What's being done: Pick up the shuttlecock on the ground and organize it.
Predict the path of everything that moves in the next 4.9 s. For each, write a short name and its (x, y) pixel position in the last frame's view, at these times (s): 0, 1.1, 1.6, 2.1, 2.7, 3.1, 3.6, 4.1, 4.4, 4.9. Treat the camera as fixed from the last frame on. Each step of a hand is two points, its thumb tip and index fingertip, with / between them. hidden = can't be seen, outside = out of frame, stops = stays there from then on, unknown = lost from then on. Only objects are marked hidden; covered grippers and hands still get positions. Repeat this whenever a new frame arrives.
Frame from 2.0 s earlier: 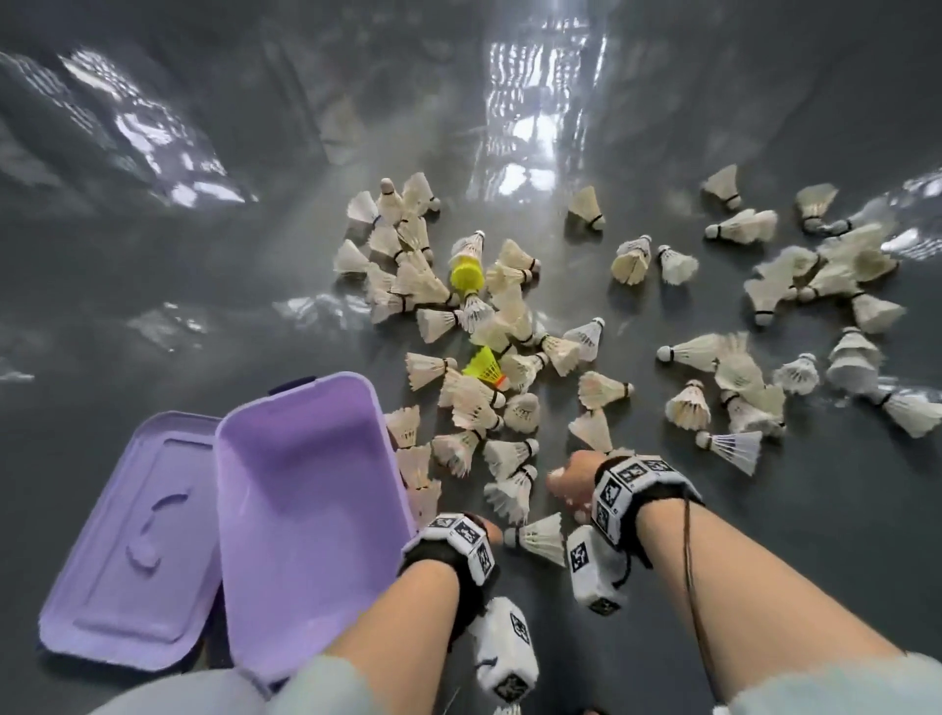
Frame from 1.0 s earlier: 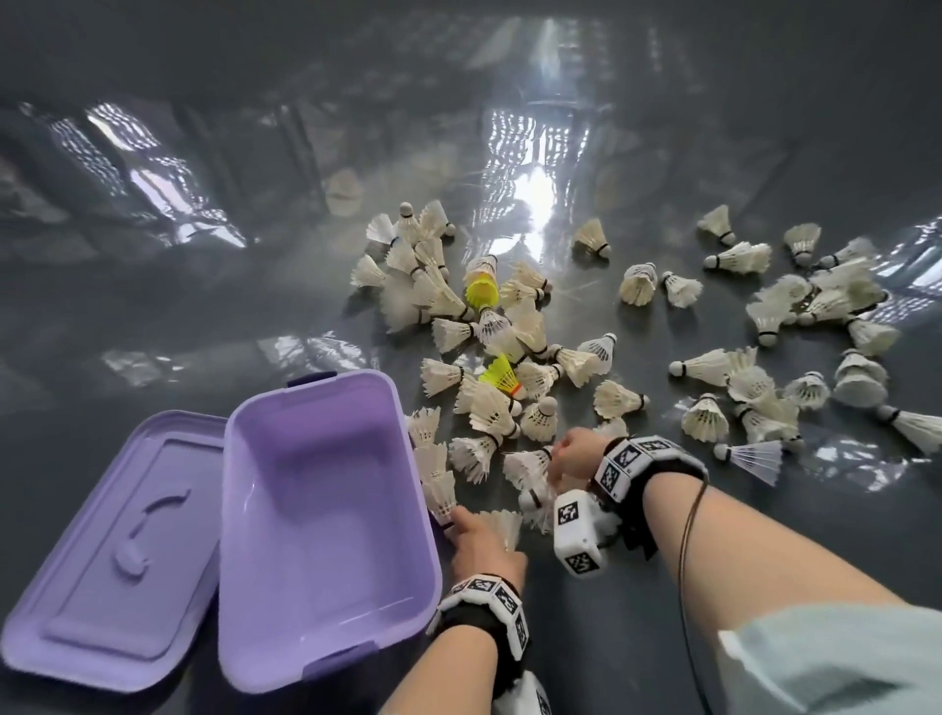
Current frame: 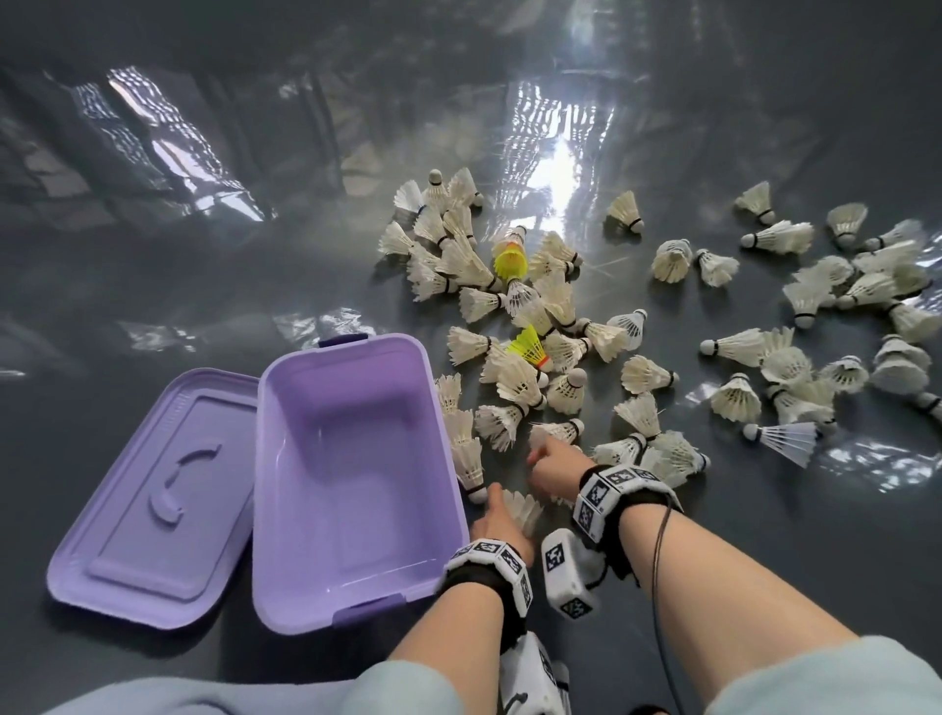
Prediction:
stack of white shuttlecocks: (518, 515) (518, 512) (521, 507) (569, 364) (538, 449) (526, 456) (516, 459) (532, 463) (526, 469) (527, 482)
white feather shuttlecock: (556, 435) (556, 435) (556, 435) (556, 435) (556, 435) (556, 435) (556, 435) (556, 435) (556, 435) (580, 453)
white feather shuttlecock: hidden (595, 550) (573, 487) (589, 484) (589, 484) (589, 484) (562, 443) (542, 415) hidden hidden
left hand: (527, 532)/(500, 483) (517, 546)/(491, 483) (522, 529)/(494, 475) (556, 372)/(551, 302) (529, 483)/(536, 371) (532, 482)/(536, 402) (525, 487)/(510, 389) (541, 499)/(527, 384) (534, 490)/(538, 388) (536, 504)/(538, 411)

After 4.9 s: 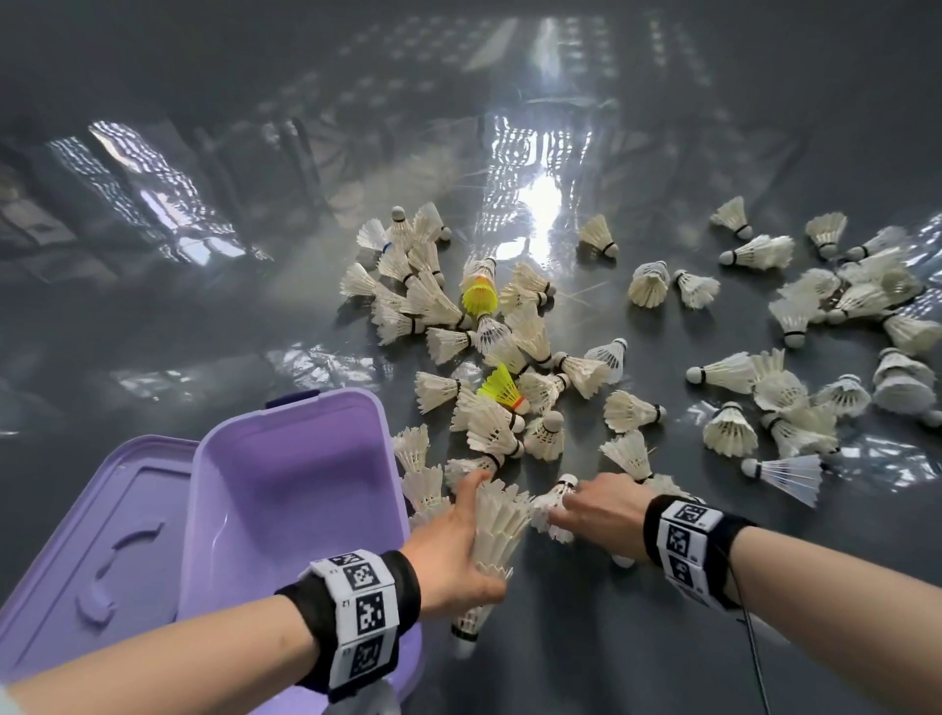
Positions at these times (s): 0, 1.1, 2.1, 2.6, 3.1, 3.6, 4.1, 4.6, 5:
stack of white shuttlecocks: (490, 554) (481, 552) (488, 553) (486, 570) (479, 562) (481, 565) (481, 583) (475, 567) (485, 571)
white feather shuttlecock: (467, 472) hidden hidden hidden (462, 460) (489, 418) (490, 433) (485, 460) (491, 468)
white feather shuttlecock: (493, 433) (489, 430) (497, 453) hidden hidden hidden hidden hidden hidden
left hand: (501, 581)/(500, 467) (506, 546)/(483, 450) (517, 558)/(475, 438) (526, 572)/(460, 444) (510, 561)/(434, 447) (517, 560)/(437, 451) (516, 597)/(472, 455) (518, 577)/(452, 430) (523, 584)/(483, 444)
right hand: (589, 517)/(560, 507) (494, 433)/(490, 433) (506, 452)/(507, 466) (504, 442)/(489, 434) (500, 478)/(441, 455) (510, 412)/(502, 407) (519, 423)/(508, 422) (505, 458)/(496, 465) (506, 463)/(501, 474)

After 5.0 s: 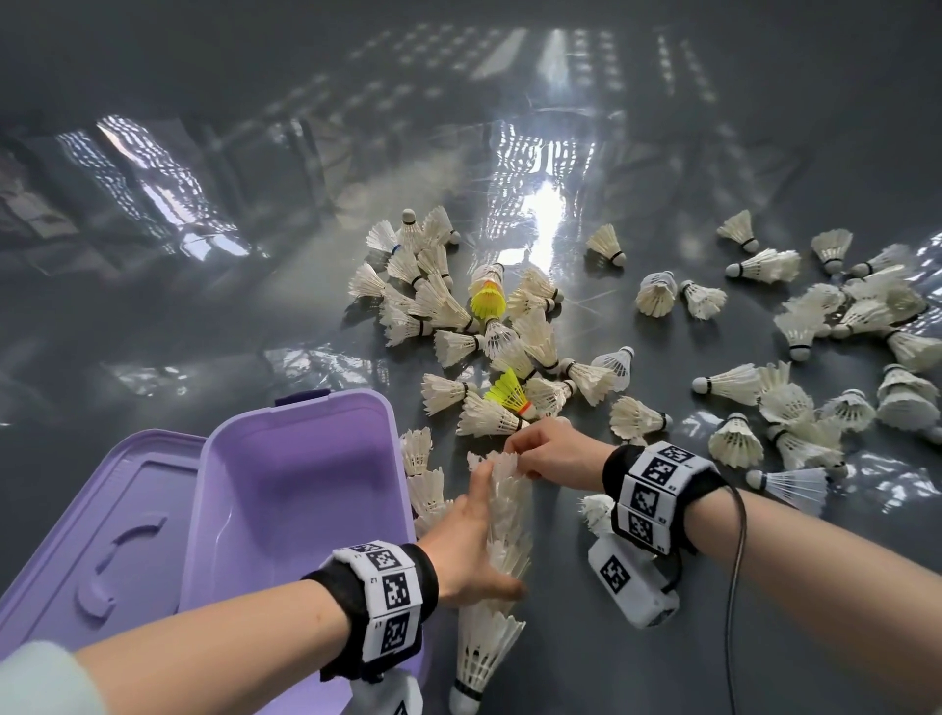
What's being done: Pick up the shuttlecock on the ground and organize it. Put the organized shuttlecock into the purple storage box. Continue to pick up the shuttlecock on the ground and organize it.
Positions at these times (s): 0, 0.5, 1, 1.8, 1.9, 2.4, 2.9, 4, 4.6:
stack of white shuttlecocks: (497, 575) (496, 577) (502, 581) (268, 507) (253, 540) (284, 555) (272, 535) (280, 548) (280, 548)
left hand: (533, 589)/(495, 448) (535, 585)/(478, 454) (544, 593)/(488, 455) (318, 514)/(202, 419) (295, 552)/(196, 463) (291, 573)/(267, 499) (274, 533)/(267, 493) (339, 457)/(346, 473) (372, 443)/(386, 454)
right hand: (517, 467)/(513, 478) (616, 515)/(581, 516) (559, 386)/(562, 386) (270, 374)/(271, 386) (258, 417)/(265, 414) (287, 495)/(278, 435) (290, 487)/(271, 461) (407, 387)/(415, 405) (440, 525)/(438, 469)

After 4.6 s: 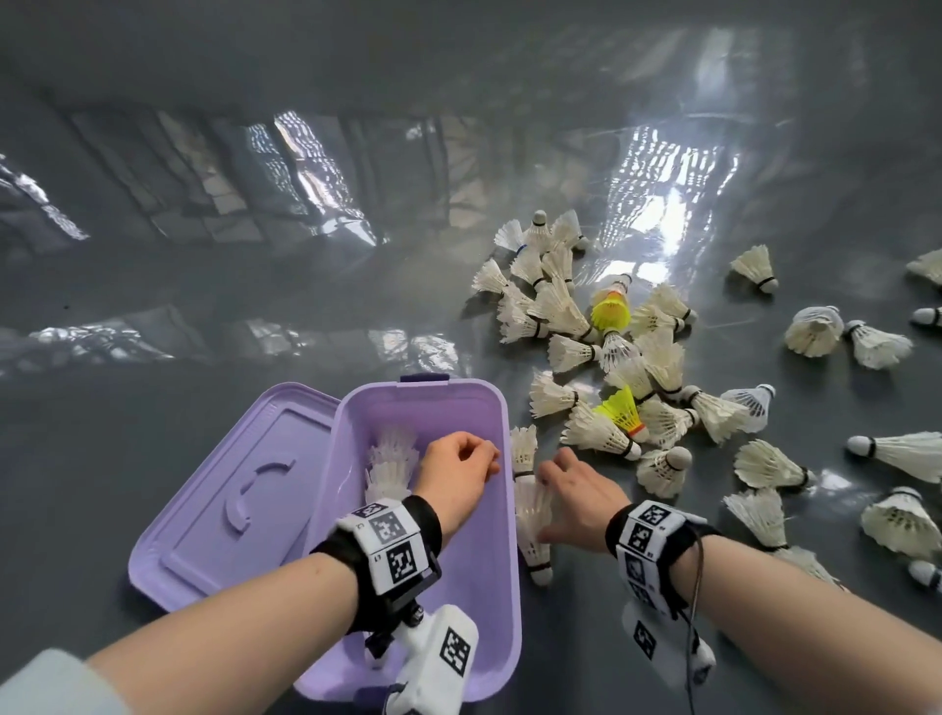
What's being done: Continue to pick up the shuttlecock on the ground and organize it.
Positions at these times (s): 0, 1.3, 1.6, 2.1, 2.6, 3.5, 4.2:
stack of white shuttlecocks: (531, 504) (875, 163) (716, 207) (599, 413) (579, 428) (622, 443) (606, 439)
left hand: (486, 440)/(498, 454) (736, 282)/(705, 289) (653, 317)/(630, 318) (619, 456)/(592, 411) (578, 467)/(544, 440) (603, 475)/(577, 411) (599, 449)/(562, 391)
right hand: (535, 537)/(539, 478) (745, 254)/(769, 248) (662, 242)/(653, 262) (583, 415)/(596, 416) (557, 409)/(541, 401) (625, 418)/(628, 422) (636, 406)/(629, 391)

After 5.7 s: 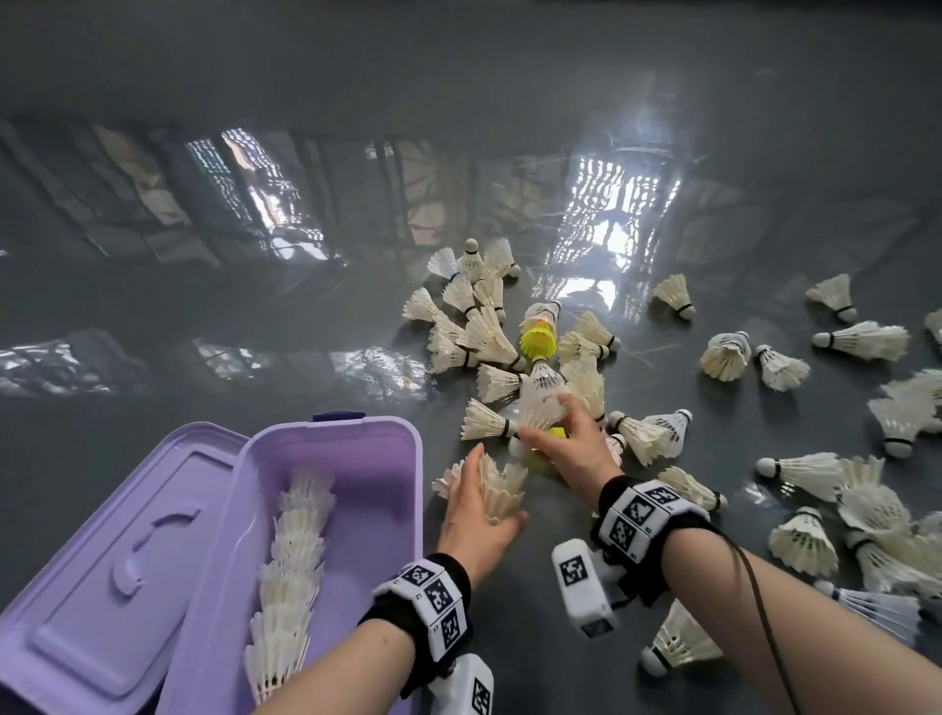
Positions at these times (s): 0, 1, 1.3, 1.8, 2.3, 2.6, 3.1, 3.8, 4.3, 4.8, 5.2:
stack of white shuttlecocks: (500, 501) (493, 530) (492, 554) (492, 534) (500, 536) (506, 538) (505, 531) (501, 556) (500, 559) (502, 555) (509, 549)
white feather shuttlecock: (459, 479) (459, 479) (446, 487) (511, 435) (509, 448) (517, 439) (510, 470) hidden hidden hidden hidden
white feather shuttlecock: (598, 448) (598, 448) (598, 448) (598, 448) (598, 448) (598, 448) (598, 448) (598, 448) (605, 436) (611, 424) (517, 453)
left hand: (524, 510)/(479, 442) (521, 532)/(469, 456) (516, 558)/(494, 524) (520, 550)/(468, 462) (526, 561)/(482, 459) (532, 567)/(492, 461) (533, 565)/(483, 453) (534, 583)/(503, 458) (536, 582)/(487, 462) (539, 578)/(490, 458) (536, 585)/(507, 459)
right hand: (513, 433)/(537, 402) (494, 435)/(480, 419) (456, 480)/(435, 463) (526, 425)/(523, 431) (523, 431)/(522, 438) (533, 422)/(532, 428) (521, 463)/(515, 468) (518, 493)/(518, 500) (547, 440)/(547, 446) (626, 437)/(630, 439) (524, 455)/(535, 466)

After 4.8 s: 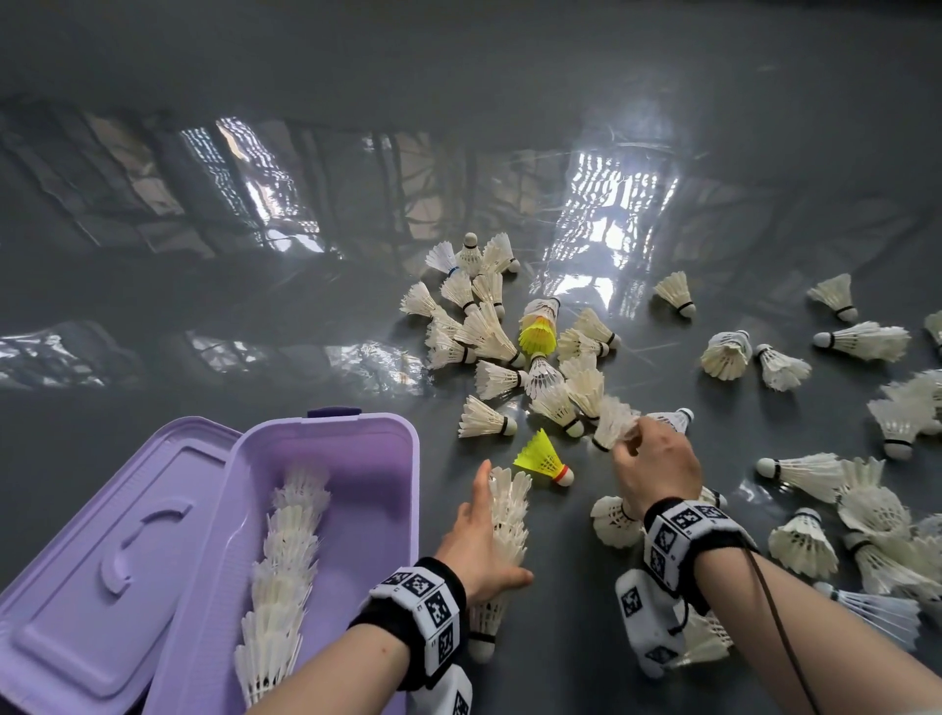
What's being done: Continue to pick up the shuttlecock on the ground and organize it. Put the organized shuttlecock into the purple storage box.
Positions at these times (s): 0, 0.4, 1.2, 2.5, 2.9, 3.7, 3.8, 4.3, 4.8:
stack of white shuttlecocks: (500, 554) (508, 549) (504, 566) (501, 565) (504, 565) (513, 558) (512, 558) (453, 435) (325, 532)
white feather shuttlecock: (614, 520) hidden hidden (617, 539) (576, 426) (528, 465) (524, 466) hidden hidden
white feather shuttlecock: (612, 423) (517, 451) (513, 484) hidden hidden hidden hidden hidden hidden
left hand: (537, 578)/(489, 456) (535, 585)/(507, 457) (550, 572)/(497, 453) (538, 555)/(493, 461) (545, 561)/(500, 463) (557, 579)/(514, 465) (557, 582)/(514, 463) (505, 455)/(431, 369) (356, 528)/(309, 460)
right hand: (626, 436)/(630, 438) (523, 454)/(534, 464) (517, 473)/(531, 495) (601, 514)/(615, 491) (588, 409)/(579, 413) (541, 459)/(546, 471) (537, 464)/(543, 474) (451, 318)/(460, 338) (341, 472)/(329, 414)

